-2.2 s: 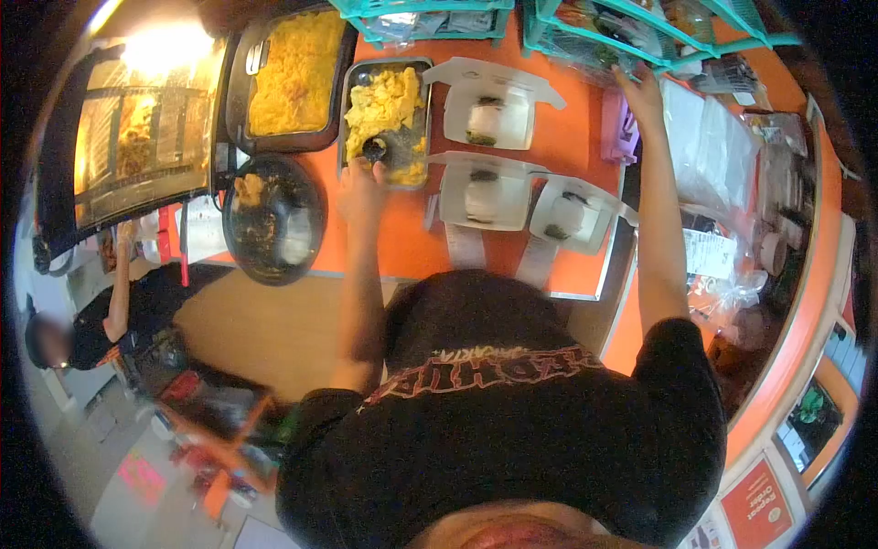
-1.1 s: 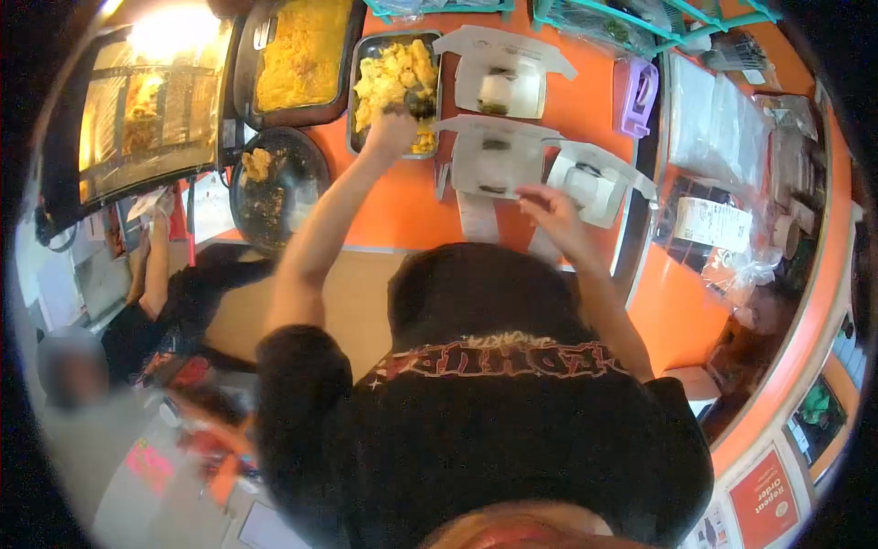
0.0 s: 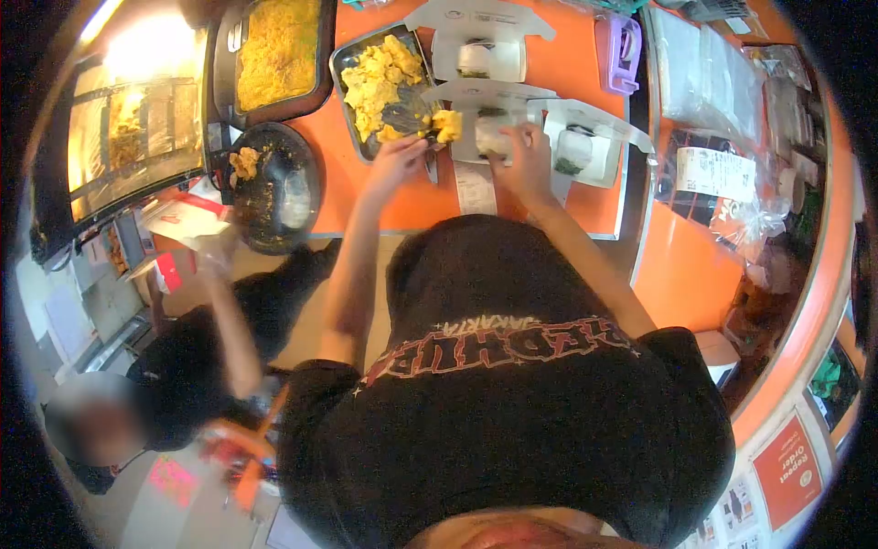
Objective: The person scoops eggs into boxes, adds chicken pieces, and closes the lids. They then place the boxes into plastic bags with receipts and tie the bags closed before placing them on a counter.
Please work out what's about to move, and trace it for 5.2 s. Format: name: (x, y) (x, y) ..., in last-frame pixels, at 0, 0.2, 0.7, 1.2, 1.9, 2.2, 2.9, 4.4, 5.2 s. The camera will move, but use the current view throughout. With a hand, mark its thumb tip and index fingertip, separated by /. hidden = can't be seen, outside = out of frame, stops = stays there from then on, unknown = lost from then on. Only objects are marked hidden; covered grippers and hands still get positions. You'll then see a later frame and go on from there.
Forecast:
black serving spoon: (434, 133) (453, 130) (456, 129) (452, 132) (401, 44) (404, 76) (389, 65) (434, 43) (412, 65)
left hand: (423, 141)/(425, 151) (456, 146)/(448, 151) (452, 162)/(447, 156) (454, 151)/(445, 157) (391, 66)/(388, 67) (406, 100)/(408, 101) (382, 74)/(381, 82) (431, 51)/(425, 53) (408, 89)/(400, 94)
right hand: (493, 158)/(504, 135) (478, 159)/(497, 128) (494, 144)/(508, 120) (495, 126)/(493, 111) (452, 175)/(451, 161) (462, 174)/(463, 165) (530, 41)/(529, 35) (495, 67)/(491, 62) (561, 113)/(557, 98)

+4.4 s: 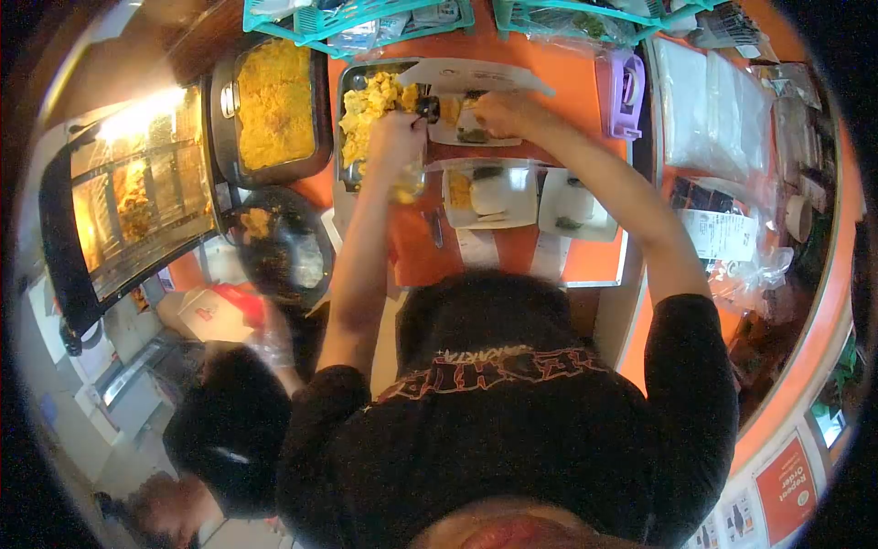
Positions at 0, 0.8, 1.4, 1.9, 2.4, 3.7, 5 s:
black serving spoon: (427, 110) (408, 129) (387, 143) (367, 156) (407, 200) (525, 258) (556, 261)
tied plastic bag with order and receipt: (716, 240) (716, 240) (716, 240) (716, 240) (716, 240) (716, 230) (818, 372)
left hand: (424, 121)/(419, 121) (406, 156)/(399, 161) (394, 157)/(392, 152) (352, 164)/(361, 161) (392, 224)/(406, 207) (505, 270)/(515, 272) (532, 270)/(535, 276)
right hand: (492, 128)/(488, 121) (554, 204)/(551, 186) (572, 285)/(568, 274) (577, 305)/(570, 300) (681, 323)/(692, 324) (780, 265)/(782, 260) unknown

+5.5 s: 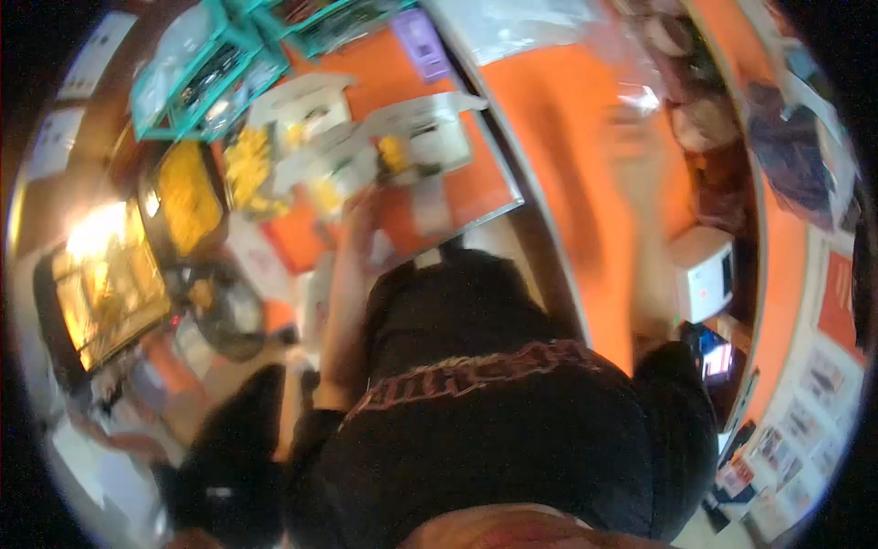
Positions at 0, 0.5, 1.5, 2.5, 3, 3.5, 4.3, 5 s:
black serving spoon: (383, 172) (385, 176) (386, 163) (397, 159) (381, 159) (385, 161) (228, 205) (239, 164)
left hand: (365, 189)/(374, 189) (371, 191)/(377, 194) (381, 174)/(389, 181) (398, 173)/(394, 180) (389, 175)/(386, 184) (391, 175)/(383, 180) (229, 222)/(242, 224) (243, 305)/(237, 298)
right hand: (654, 105)/(663, 93) (464, 163)/(471, 144) (445, 154)/(450, 124) (436, 152)/(440, 146) (439, 157)/(442, 150) (439, 156)/(442, 149) (458, 204)/(465, 187) (333, 307)/(332, 265)

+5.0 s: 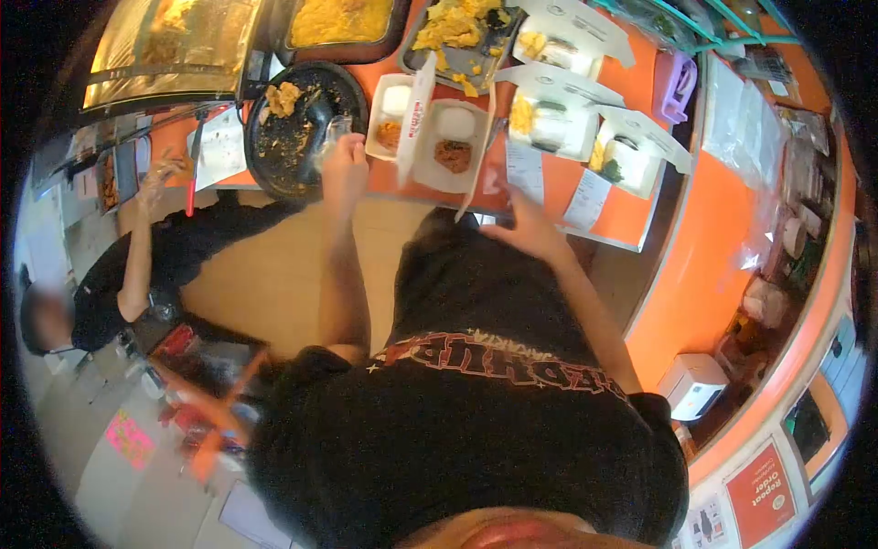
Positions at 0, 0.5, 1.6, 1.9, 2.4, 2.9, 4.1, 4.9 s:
small clear packet of green sauce: hidden hidden hidden hidden (645, 58) hidden (519, 165) (485, 158)
left hand: (362, 147)/(357, 134) (385, 173)/(387, 162) (227, 110)/(250, 77) (238, 155)/(259, 155) (352, 258)/(354, 264) (353, 266)/(354, 273) (378, 142)/(382, 137) (360, 142)/(363, 137)
right hand: (487, 228)/(504, 186) (448, 220)/(474, 166) (652, 43)/(653, 37) (665, 26)/(675, 24) (694, 43)/(694, 44) (684, 30)/(687, 37) (491, 132)/(499, 115) (447, 141)/(459, 123)

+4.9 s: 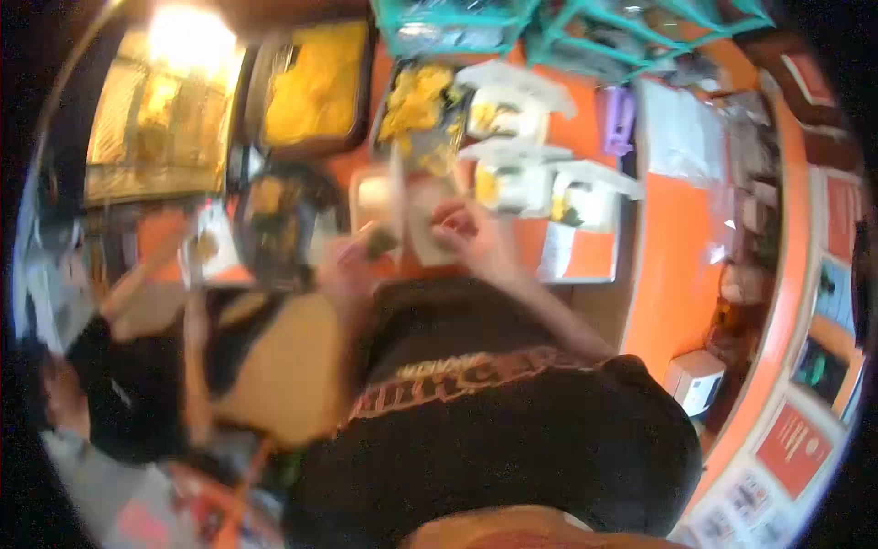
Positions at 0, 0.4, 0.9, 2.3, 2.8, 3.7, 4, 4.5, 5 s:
red and white chicken meal box: (436, 220) (436, 220) (436, 220) (436, 220) (436, 220) (441, 217) (450, 218) (477, 242) (601, 327)
small clear packet of green sauce: (379, 243) hidden hidden (373, 225) (373, 225) (373, 225) (373, 225) (391, 229) (405, 221)
small clear packet of green sauce: (459, 231) (444, 231) (444, 231) (474, 280) (441, 268) (462, 238) (463, 237) (492, 262) (599, 355)
left hand: (357, 241)/(358, 236) (329, 230)/(324, 228) (336, 267)/(341, 266) (339, 242)/(339, 246) (382, 274)/(380, 263) (363, 276)/(360, 273) (368, 247)/(379, 257) (372, 177)/(367, 171) (363, 172)/(367, 157)
right hand: (434, 234)/(440, 215) (655, 49)/(653, 45) outside (422, 271)/(423, 257) (408, 275)/(410, 268) (450, 250)/(457, 249) (452, 251)/(456, 251) (488, 284)/(493, 262) (602, 366)/(608, 347)

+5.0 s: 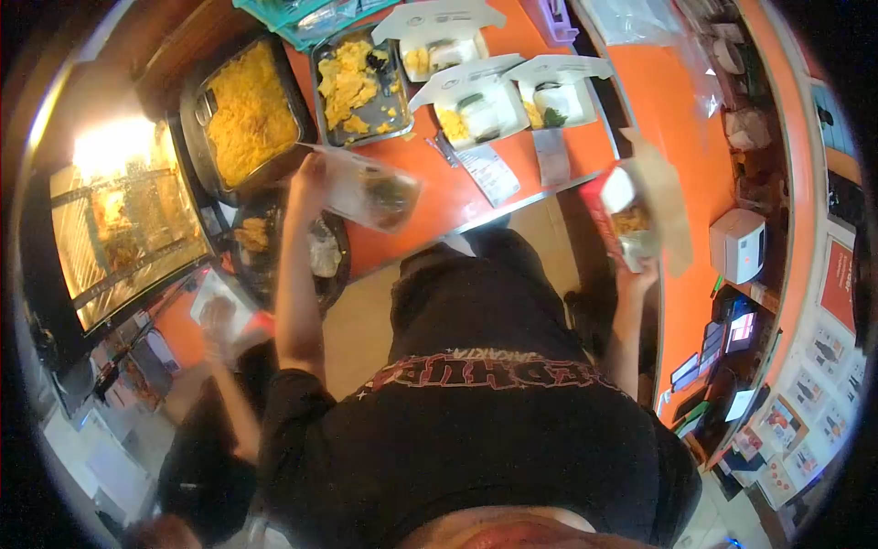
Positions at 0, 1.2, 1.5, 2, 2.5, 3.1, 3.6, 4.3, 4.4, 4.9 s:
red and white chicken meal box: (628, 217) (708, 216) (693, 219) (693, 223) (681, 216) (681, 216) (695, 217) stops
red and white chicken meal box: (368, 191) (680, 122) stops
small clear packet of green sauce: (390, 194) (684, 131) stops
small clear packet of green sauce: (638, 247) (715, 229) hidden hidden hidden hidden hidden hidden hidden hidden
left hand: (326, 168)/(323, 152) (709, 191)/(708, 180) (682, 206)/(678, 200) (686, 213)/(702, 198) (682, 198)/(683, 187) (679, 199)/(678, 177) (683, 219)/(703, 208) (686, 212)/(703, 203) (681, 206)/(699, 202) (683, 214)/(699, 214)
right hand: (646, 256)/(644, 234) (728, 234)/(731, 228) (704, 241)/(707, 232) (710, 242)/(699, 236) (699, 236)/(691, 231) (699, 233)/(704, 228) (691, 243)/(706, 217) (697, 241)/(708, 214) (697, 240)/(708, 213) (682, 237)/(696, 213)

